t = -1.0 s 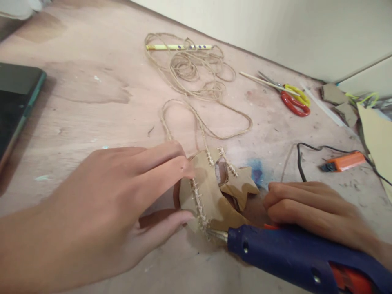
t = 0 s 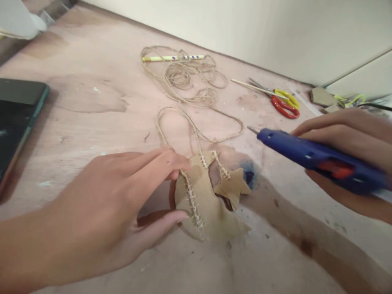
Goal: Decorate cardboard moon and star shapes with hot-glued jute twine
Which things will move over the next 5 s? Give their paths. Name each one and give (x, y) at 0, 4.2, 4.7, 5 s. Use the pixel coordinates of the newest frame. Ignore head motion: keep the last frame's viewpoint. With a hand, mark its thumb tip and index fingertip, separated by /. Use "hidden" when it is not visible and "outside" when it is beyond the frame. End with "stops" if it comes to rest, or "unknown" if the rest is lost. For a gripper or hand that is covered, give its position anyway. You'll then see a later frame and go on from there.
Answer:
blue hot glue gun: (325, 161) (272, 128) stops
cardboard crescent moon: (203, 211) (203, 207) (203, 204) (204, 203)
right hand: (300, 153)/(290, 138) (216, 113)/(224, 131) (231, 167)/(218, 159) (232, 170)/(218, 161)

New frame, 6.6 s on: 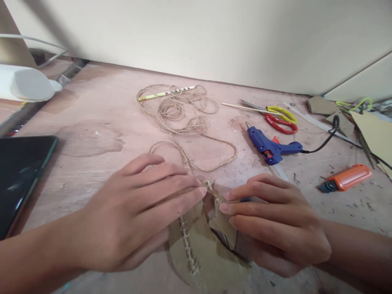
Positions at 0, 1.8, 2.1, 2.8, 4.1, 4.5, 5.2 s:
left hand: (171, 213)/(203, 196) (175, 206)/(205, 195) unknown
right hand: (240, 226)/(229, 233) (243, 223)/(231, 232) (244, 225)/(233, 237) (243, 222)/(230, 232) (246, 219)/(230, 229) (245, 218)/(229, 231) (243, 220)/(230, 233)

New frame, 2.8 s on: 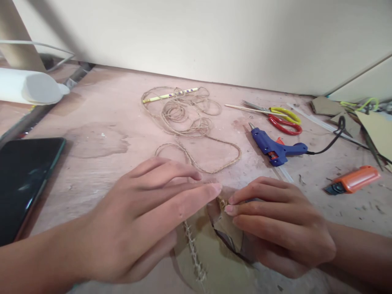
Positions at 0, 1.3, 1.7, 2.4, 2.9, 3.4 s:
left hand: (178, 210)/(216, 194) (192, 217)/(214, 175) (192, 215)/(216, 172) (194, 229)/(219, 176) (193, 226)/(217, 170) (197, 230)/(215, 174)

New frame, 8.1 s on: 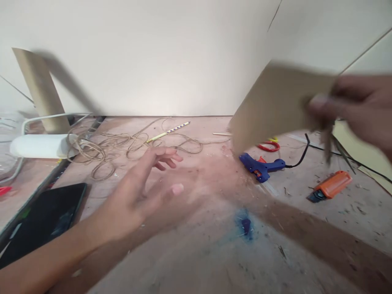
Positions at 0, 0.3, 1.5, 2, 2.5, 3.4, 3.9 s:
large plain cardboard piece: hidden (187, 215) (159, 160) (156, 158) (139, 155) stops
cardboard scrap with star outline: hidden (249, 224) (206, 174) (206, 174) (206, 174) (187, 191) (172, 190)
red and yellow scissors: (268, 145) (268, 145) (258, 138) (272, 129) (292, 117) (277, 148) (257, 202)
thin wooden stick: (222, 134) (222, 134) (222, 134) (259, 133) (296, 133) (258, 151) (258, 151)
left hand: (176, 181)/(178, 160) (186, 206)/(183, 204) (151, 164)/(138, 155) (150, 165)/(141, 150) (137, 147)/(123, 119) (194, 182)/(182, 180) (182, 183)/(173, 188)

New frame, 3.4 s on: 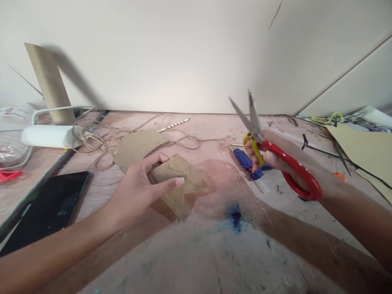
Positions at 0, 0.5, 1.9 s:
cardboard scrap with star outline: (181, 183) (164, 179) (167, 191)
red and yellow scissors: (265, 145) (243, 194) (236, 208)
left hand: (188, 175)/(177, 173) (173, 172)/(167, 179) (180, 176)/(169, 198)
right hand: (251, 154)/(251, 154) (229, 230)/(231, 203) (212, 230)/(233, 215)

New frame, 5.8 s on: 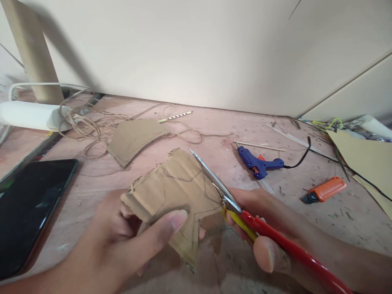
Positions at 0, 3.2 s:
cardboard scrap with star outline: (175, 196) (180, 207)
left hand: (195, 220)/(201, 218) (186, 213)/(175, 246)

